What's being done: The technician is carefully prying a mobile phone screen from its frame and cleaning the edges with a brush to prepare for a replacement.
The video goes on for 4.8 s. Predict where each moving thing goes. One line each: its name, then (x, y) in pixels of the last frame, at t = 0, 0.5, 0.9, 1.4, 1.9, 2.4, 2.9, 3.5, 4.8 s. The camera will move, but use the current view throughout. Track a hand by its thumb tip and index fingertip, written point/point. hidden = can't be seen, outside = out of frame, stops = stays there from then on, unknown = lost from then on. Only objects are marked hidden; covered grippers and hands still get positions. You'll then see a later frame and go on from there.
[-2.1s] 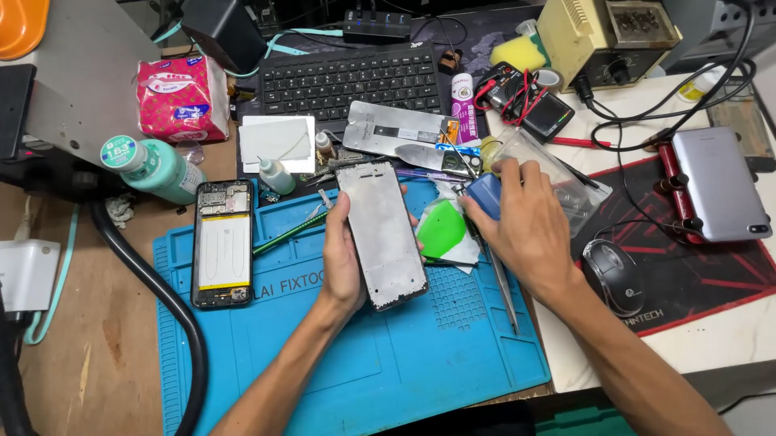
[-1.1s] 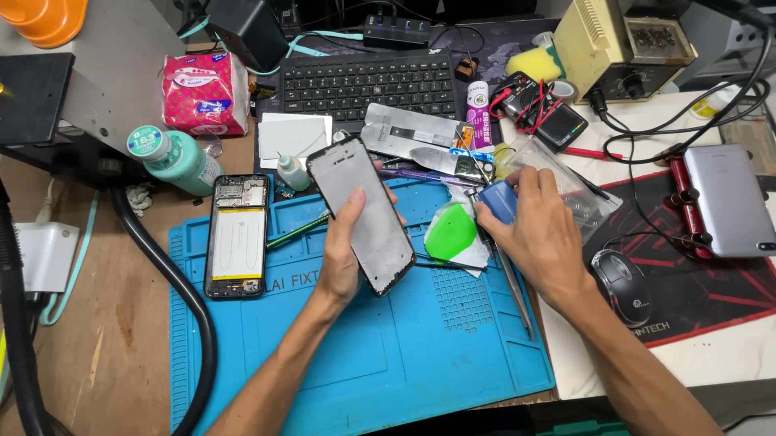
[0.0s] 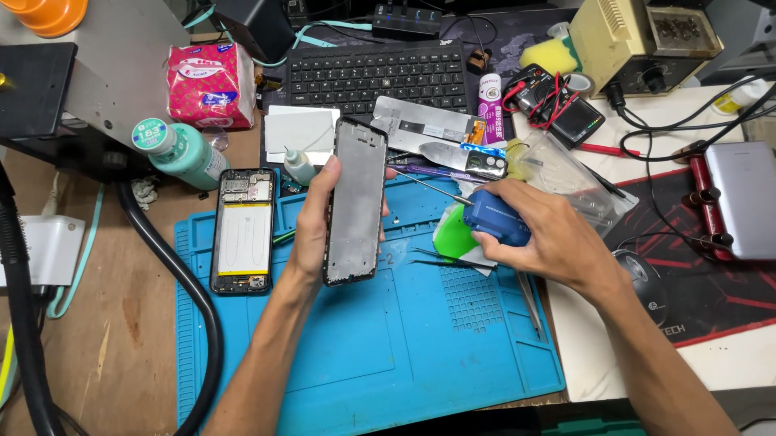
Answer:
blue rotary glue remover tool: (497, 218) (495, 221) (493, 224) (493, 225) (491, 225) (492, 222) (490, 227) stops
left hand: (332, 162)/(395, 173) (338, 157)/(397, 189) (336, 153)/(400, 174) (331, 152)/(395, 167) (333, 153)/(397, 170) (331, 153)/(399, 172) (333, 154)/(400, 173) (337, 154)/(397, 172) (336, 162)/(392, 177)
right hand: (477, 239)/(478, 194) (477, 241)/(474, 196) (474, 245)/(471, 200) (475, 246)/(472, 201) (471, 246)/(470, 201) (475, 244)/(470, 199) (472, 249)/(471, 203) stops

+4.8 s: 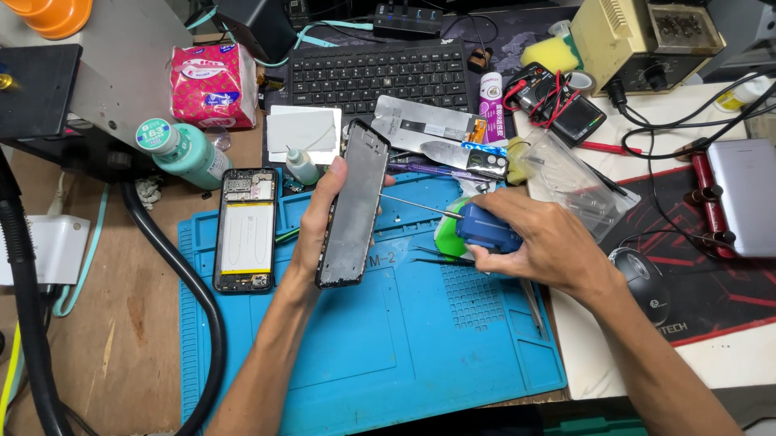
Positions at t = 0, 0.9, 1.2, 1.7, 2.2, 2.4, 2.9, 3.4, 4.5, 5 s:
phone frame with grey metal plate: (353, 203) (351, 201) (348, 200) (349, 200) (357, 200) (375, 207) (405, 221) (416, 234) (443, 255) (443, 254)
blue rotary glue remover tool: (487, 229) (485, 238) (483, 240) (482, 239) (491, 216) (490, 216) (493, 214) (507, 214) (527, 226) (527, 226)
left hand: (337, 162)/(394, 177) (332, 161)/(393, 176) (326, 159)/(389, 173) (328, 160)/(388, 173) (329, 163)/(389, 167) (346, 172)/(401, 166) (376, 191)/(432, 206) (386, 194)/(444, 219) (416, 218)/(469, 217) (414, 217)/(466, 218)
right hand: (471, 250)/(470, 206) (470, 259)/(466, 216) (470, 262)/(461, 219) (467, 261)/(461, 219) (471, 235)/(474, 190) (474, 233)/(480, 189) (474, 231)/(481, 182) (489, 228)/(498, 173) (627, 288)/(645, 261) (626, 287)/(645, 260)

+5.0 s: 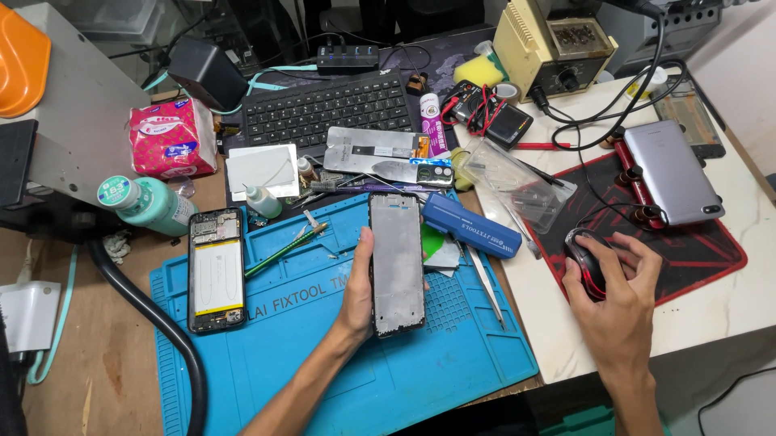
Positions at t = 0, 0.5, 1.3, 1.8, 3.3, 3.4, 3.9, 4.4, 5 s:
phone frame with grey metal plate: (398, 263) (395, 261) (394, 261) (394, 261) (356, 238) (344, 233) (301, 219) (316, 228) (321, 219)
blue rotary glue remover tool: (472, 225) (472, 225) (472, 225) (472, 225) (444, 227) (439, 219) (455, 225) stops
purple toothbrush: (386, 189) (386, 189) (386, 189) (386, 189) (386, 189) (386, 189) (367, 182) (343, 113) (345, 248)
left hand: (364, 232)/(417, 227) (363, 231)/(418, 237) (363, 230)/(418, 236) (361, 229)/(418, 236) (321, 212)/(378, 216) (307, 207)/(365, 208) (255, 195)/(321, 177) (277, 202)/(342, 187) (280, 195)/(342, 190)
right hand: (570, 268)/(580, 241) (565, 271)/(575, 243) (562, 273)/(572, 242) (562, 272)/(571, 243) (437, 237)/(436, 211) (417, 239)/(414, 213) (385, 190)/(381, 185) (357, 147)/(365, 144) (394, 234)/(386, 240)

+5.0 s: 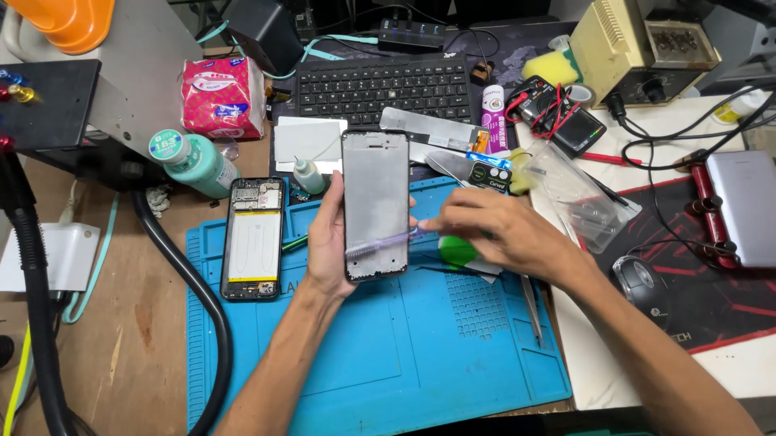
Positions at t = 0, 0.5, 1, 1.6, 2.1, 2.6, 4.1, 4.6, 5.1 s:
phone frame with grey metal plate: (376, 205) (376, 208) (366, 204) (397, 222) (398, 226) (395, 227) (389, 232) (382, 231) (389, 235)
blue rotary glue remover tool: (529, 234) (529, 234) (529, 234) (529, 234) (529, 234) (529, 234) (505, 198) (502, 205) (512, 203)
purple toothbrush: (398, 239) (443, 151) (435, 215) (508, 165) (495, 172) (491, 177) (505, 188) stops
left hand: (338, 172)/(402, 176) (337, 175)/(403, 181) (324, 172)/(392, 180) (358, 185)/(427, 195) (356, 192)/(431, 197) (358, 199)/(423, 188) (336, 184)/(427, 192) (343, 181)/(418, 199) (368, 185)/(423, 208)
right hand: (449, 231)/(439, 236) (484, 169)/(472, 167) (479, 205)/(469, 209) (518, 179)/(521, 173) (522, 194)/(516, 187) (518, 194)/(511, 185) (479, 215)/(489, 167) (477, 229)/(486, 180) (485, 228)/(495, 180)

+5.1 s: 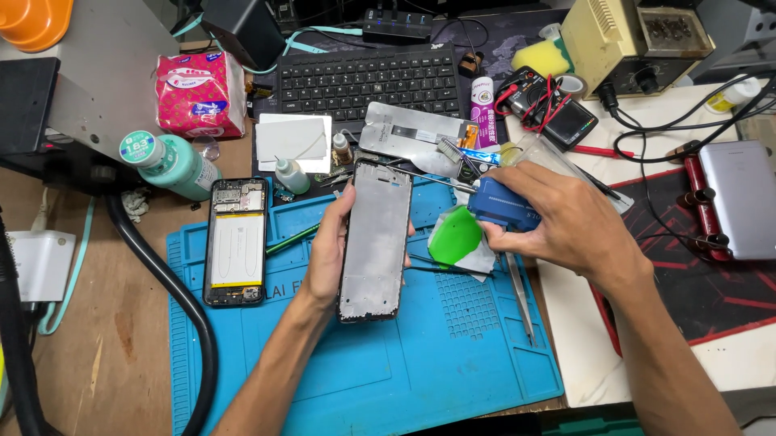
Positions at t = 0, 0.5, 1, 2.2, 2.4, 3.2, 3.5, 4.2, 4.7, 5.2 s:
phone frame with grey metal plate: (376, 240) (359, 229) (355, 232) (358, 234) (357, 233) (357, 232) (356, 232) (375, 231) (352, 243) (360, 246)
blue rotary glue remover tool: (503, 206) (478, 219) (440, 289) (437, 286) (436, 287) (435, 285) (438, 287) (445, 276) (440, 242) (463, 205)
left hand: (353, 188)/(412, 210) (327, 185)/(391, 190) (377, 199)/(340, 150) (383, 202)/(362, 160) (382, 200)/(359, 159) (382, 203)/(357, 164) (382, 198)/(368, 175) (407, 220)/(383, 182) (296, 190)/(375, 165) (299, 192)/(387, 169)
right hand: (476, 230)/(486, 179) (460, 237)/(458, 203) (415, 269)/(405, 267) (414, 270)/(407, 267) (413, 272)/(405, 266) (412, 270)/(405, 265) (412, 271)/(408, 269) (418, 252)/(413, 253) (426, 251)/(434, 230) (456, 216)/(462, 170)

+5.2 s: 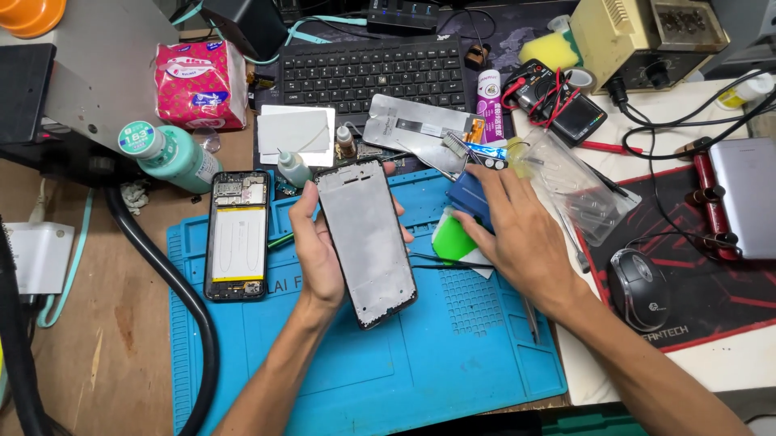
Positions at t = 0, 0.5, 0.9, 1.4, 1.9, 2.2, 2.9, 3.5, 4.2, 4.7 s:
phone frame with grey metal plate: (365, 242) (367, 238) (360, 233) (354, 228) (366, 228) (367, 228) (372, 232) stops
black curved tweezers: (451, 263) (451, 263) (427, 269) (447, 222) (440, 229) (438, 232) (443, 235) (447, 241) (438, 242) (431, 240)
left hand: (304, 187)/(393, 163) (315, 187)/(392, 163) (303, 176)/(384, 159) (292, 175)/(373, 162) (378, 199)/(380, 187) (377, 200)/(384, 181) (386, 195)/(375, 191) (397, 200)/(378, 207) (390, 212)/(391, 215) (403, 192)/(395, 206)
right hand: (461, 212)/(469, 165) (451, 218)/(457, 174) (435, 276)/(436, 262) (445, 231)/(454, 223) (438, 227)/(432, 225) (432, 233)/(430, 234) (430, 233)/(431, 231) (425, 233)/(430, 231) (423, 227)/(426, 225) (423, 222)/(424, 224)

